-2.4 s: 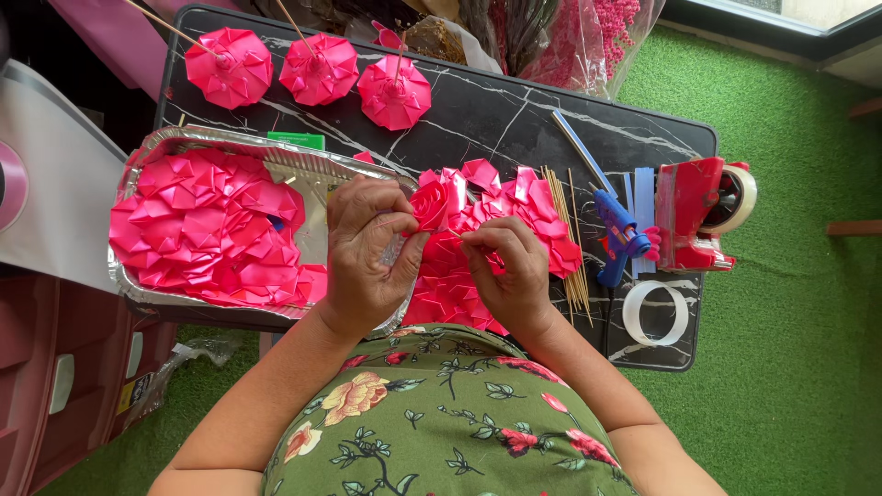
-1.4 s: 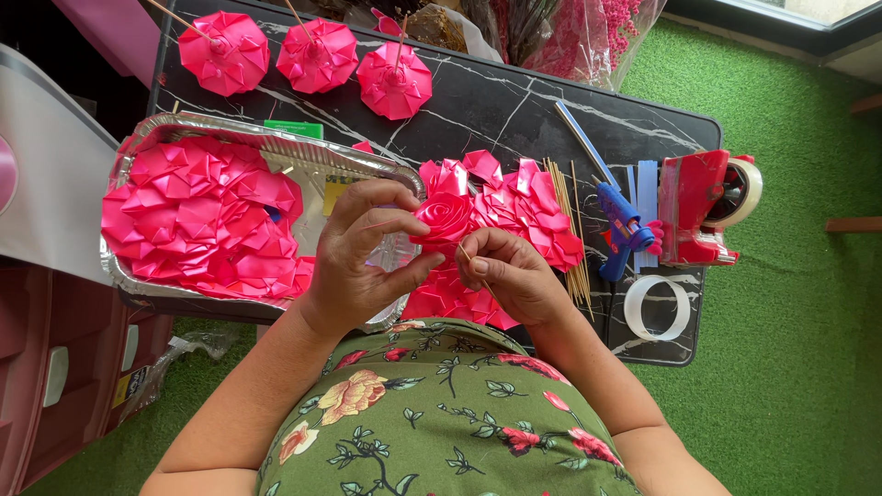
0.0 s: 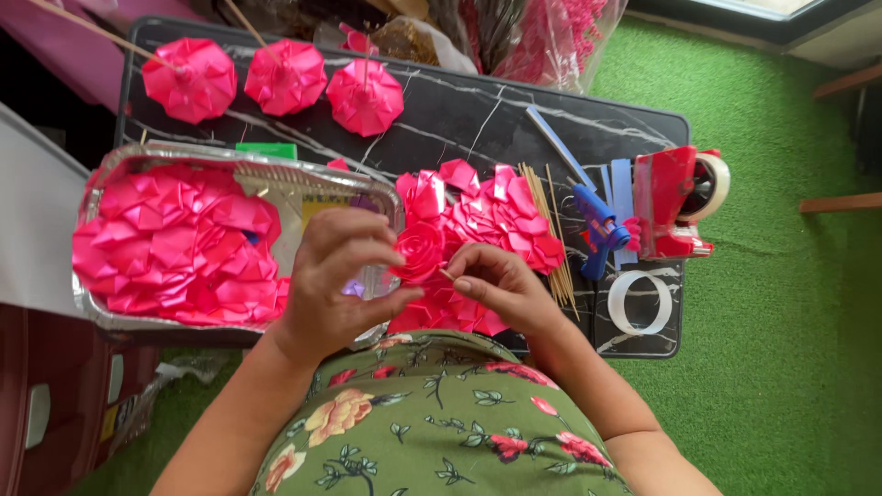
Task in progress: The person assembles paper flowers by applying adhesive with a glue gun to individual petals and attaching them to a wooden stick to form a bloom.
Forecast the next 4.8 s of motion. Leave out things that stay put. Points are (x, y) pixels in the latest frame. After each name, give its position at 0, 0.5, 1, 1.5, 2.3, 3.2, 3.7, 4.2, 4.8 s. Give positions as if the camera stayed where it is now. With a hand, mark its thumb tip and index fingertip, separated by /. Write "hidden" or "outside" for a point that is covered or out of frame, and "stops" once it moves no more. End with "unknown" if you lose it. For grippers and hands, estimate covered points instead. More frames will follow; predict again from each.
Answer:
pink rose on wooden stick: (419, 252) (427, 282) (401, 279) (398, 268) stops
left hand: (422, 288)/(402, 264) (456, 302)/(459, 243) (355, 229)/(345, 194) (317, 305)/(316, 282) (311, 273)/(307, 261) (241, 211)/(253, 183) (242, 228)/(245, 209) (228, 214)/(240, 199) (227, 224)/(244, 207)
right hand: (454, 282)/(449, 276) (457, 290)/(456, 288) (443, 289)/(442, 284) (438, 284)/(438, 276) (557, 263)/(579, 253) (597, 238)/(632, 219) (593, 229)/(623, 208) (588, 231)/(619, 208) (588, 230)/(615, 215)

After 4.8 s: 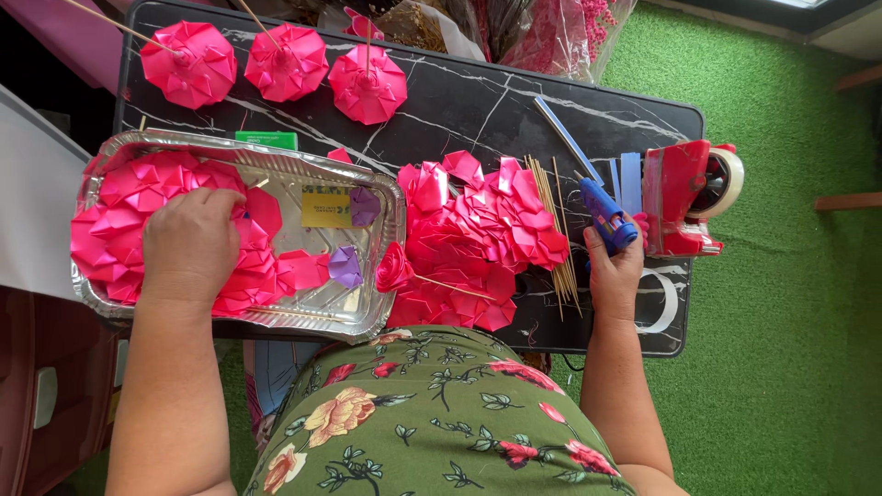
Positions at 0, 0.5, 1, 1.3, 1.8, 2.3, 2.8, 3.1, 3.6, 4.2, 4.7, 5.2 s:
pink rose on wooden stick: (393, 267) (393, 267) (393, 267) (393, 267) (393, 267) (393, 267) (393, 267) (393, 267) (393, 267) (393, 267) (391, 271) (437, 322)
blue glue gun: (608, 218) (607, 216) (605, 226) (507, 257) (469, 269) (471, 265) (478, 253) (489, 246) (535, 233) (609, 213) (595, 224) (595, 224)
pink folded petal: hidden hidden (328, 205) (370, 215) (379, 227) (378, 228) (377, 234) (378, 238) (380, 242) (265, 196) (293, 214) (375, 249)
left hand: (222, 219)/(239, 202) (210, 223)/(229, 218) (328, 218)/(328, 185) (372, 236)/(376, 196) (380, 244)/(393, 202) (380, 245)/(390, 204) (380, 252)/(388, 211) (381, 254)/(389, 213) (380, 267)/(384, 214) (269, 224)/(246, 176) (297, 237)/(281, 196) (378, 271)/(379, 227)
right hand: (590, 231)/(619, 215) (591, 227)/(605, 222) (591, 244)/(590, 228) (492, 285)/(484, 267) (471, 286)/(465, 282) (474, 284)/(466, 272) (483, 274)/(476, 262) (491, 267)/(485, 252) (524, 255)/(526, 256) (603, 231)/(646, 211) (421, 284)/(431, 276) (461, 297)/(456, 295)

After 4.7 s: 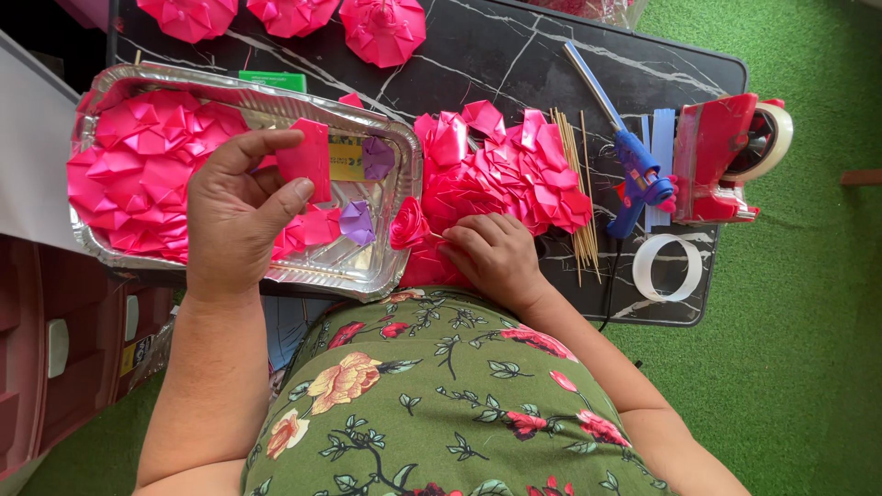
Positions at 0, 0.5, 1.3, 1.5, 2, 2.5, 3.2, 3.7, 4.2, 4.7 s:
pink rose on wooden stick: (409, 226) (460, 279) (474, 253) (472, 249) (462, 235) (443, 205) (430, 229) (415, 246) (425, 209) (432, 192)
pink folded petal: (305, 160) (394, 200) (470, 215) (471, 215) hidden hidden hidden hidden hidden hidden
left hand: (309, 186)/(291, 139) (397, 224)/(399, 176) (459, 262)/(483, 179) (453, 265)/(479, 184) (436, 264)/(472, 178) (465, 249)/(450, 152) (451, 261)/(456, 167) (432, 251)/(448, 220) (440, 219)/(407, 201) (444, 205)/(405, 202)
right hand: (438, 243)/(449, 235) (484, 255)/(479, 253) (484, 253)/(491, 243) (485, 251)/(492, 235) (484, 239)/(489, 234) (467, 240)/(473, 235) (479, 251)/(479, 249) (484, 249)/(482, 256) (486, 221)/(483, 228) (484, 206)/(481, 213)

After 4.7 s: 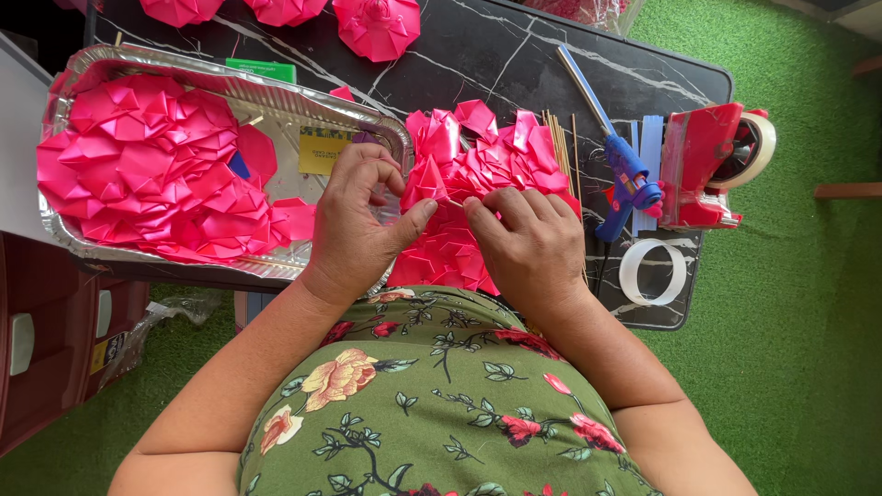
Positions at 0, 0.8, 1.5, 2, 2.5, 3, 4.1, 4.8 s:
pink rose on wooden stick: (426, 186) (429, 180) (433, 195) (404, 204) (417, 207) (406, 214) (396, 220) (404, 209)
left hand: (436, 202)/(396, 197) (422, 219)/(398, 196) (424, 258)/(387, 213) (424, 232)/(400, 218) (430, 241)/(413, 220) (454, 247)/(419, 145) (258, 170)/(261, 153) (301, 230)/(302, 201)
right hand: (476, 204)/(473, 211) (483, 193)/(478, 203) (475, 211)/(477, 197) (453, 218)/(453, 204) (469, 212)/(469, 203) (476, 217)/(464, 209) (440, 230)/(437, 223) (446, 237)/(443, 227)

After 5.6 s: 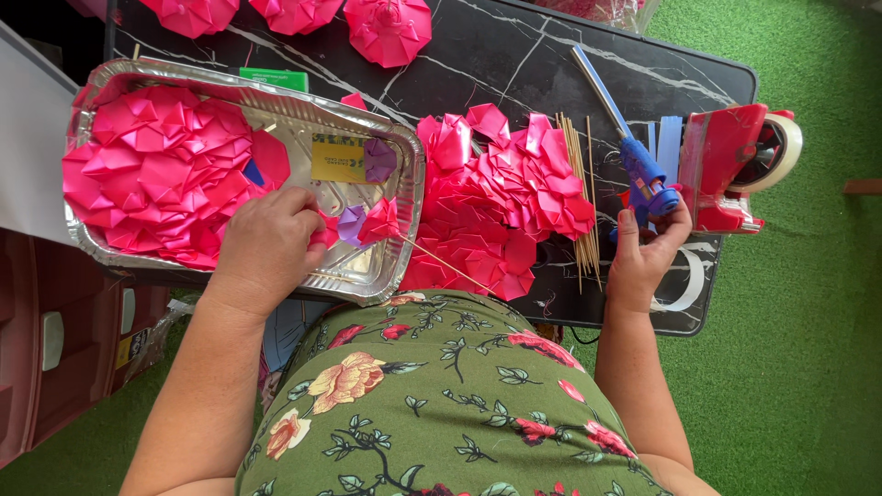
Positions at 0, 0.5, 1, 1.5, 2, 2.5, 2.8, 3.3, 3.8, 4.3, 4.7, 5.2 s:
pink rose on wooden stick: (380, 222) (380, 222) (380, 222) (380, 222) (380, 222) (380, 222) (380, 222) (380, 222) (380, 222) (367, 229) (379, 279) (425, 317)
blue glue gun: (648, 183) (650, 180) (663, 183) (533, 221) (517, 221) (524, 209) (535, 196) (590, 180) (635, 173) (618, 181) stops
pink folded petal: (324, 229) (304, 203) (310, 186) (408, 172) (412, 178) (407, 191) (408, 196) (391, 185) (244, 124) (255, 152) (331, 200) (440, 248)
left hand: (319, 240)/(314, 233) (301, 201)/(302, 185) (311, 190)/(309, 158) (409, 197)/(418, 140) (409, 202)/(423, 146) (410, 210)/(420, 154) (410, 218)/(420, 162) (391, 214)/(392, 151) (252, 153)/(211, 81) (268, 180)/(226, 118) (343, 221)/(328, 169) (436, 270)/(455, 212)
right hand: (623, 210)/(672, 198) (630, 194)/(643, 187) (641, 200)/(644, 187) (527, 236)/(517, 241) (524, 234)/(511, 238) (524, 225)/(518, 235) (537, 218)/(528, 224) (584, 204)/(579, 198) (622, 191)/(657, 167) (433, 250)/(426, 246) (453, 261)/(454, 260) (486, 279)/(483, 266)

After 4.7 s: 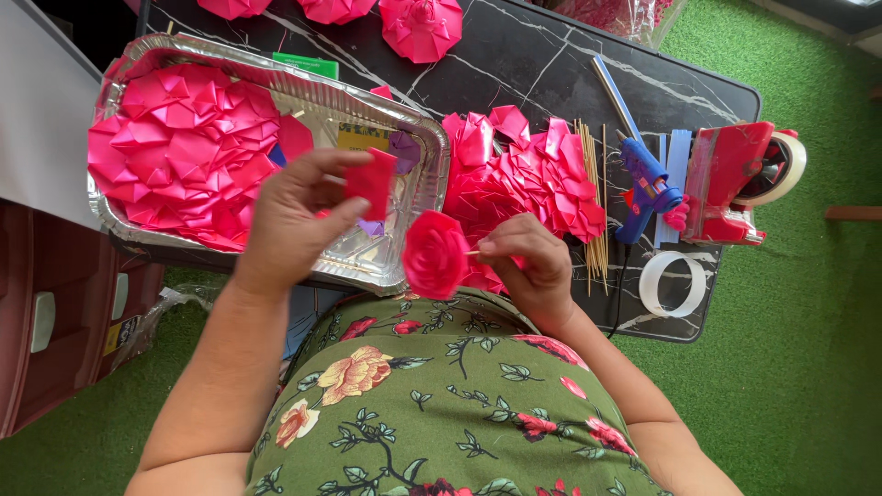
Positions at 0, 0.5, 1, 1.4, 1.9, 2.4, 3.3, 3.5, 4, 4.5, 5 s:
pink rose on wooden stick: (436, 255) (501, 284) (514, 257) (508, 244) (502, 221) (493, 198) (471, 221) (443, 223) (451, 195) stops
pink folded petal: (369, 183) (489, 231) (489, 216) (489, 210) hidden hidden hidden hidden hidden hidden hidden
left hand: (376, 206)/(366, 154) (478, 254)/(505, 197) (469, 246)/(500, 169) (470, 245)/(505, 162) (461, 248)/(498, 149) (461, 248)/(484, 137) (464, 267)/(474, 154) (436, 321)/(465, 145) (458, 227)/(459, 138) (460, 239)/(465, 140) (457, 238)/(473, 155)
right hand: (480, 252)/(482, 251) (512, 271)/(508, 259) (508, 258)/(507, 234) (516, 257)/(514, 237) (500, 238)/(497, 208) (495, 240)/(490, 205) (485, 252)/(478, 217) (510, 228)/(505, 227) (519, 219)/(509, 219) (516, 226)/(498, 223) (518, 225)/(499, 224)

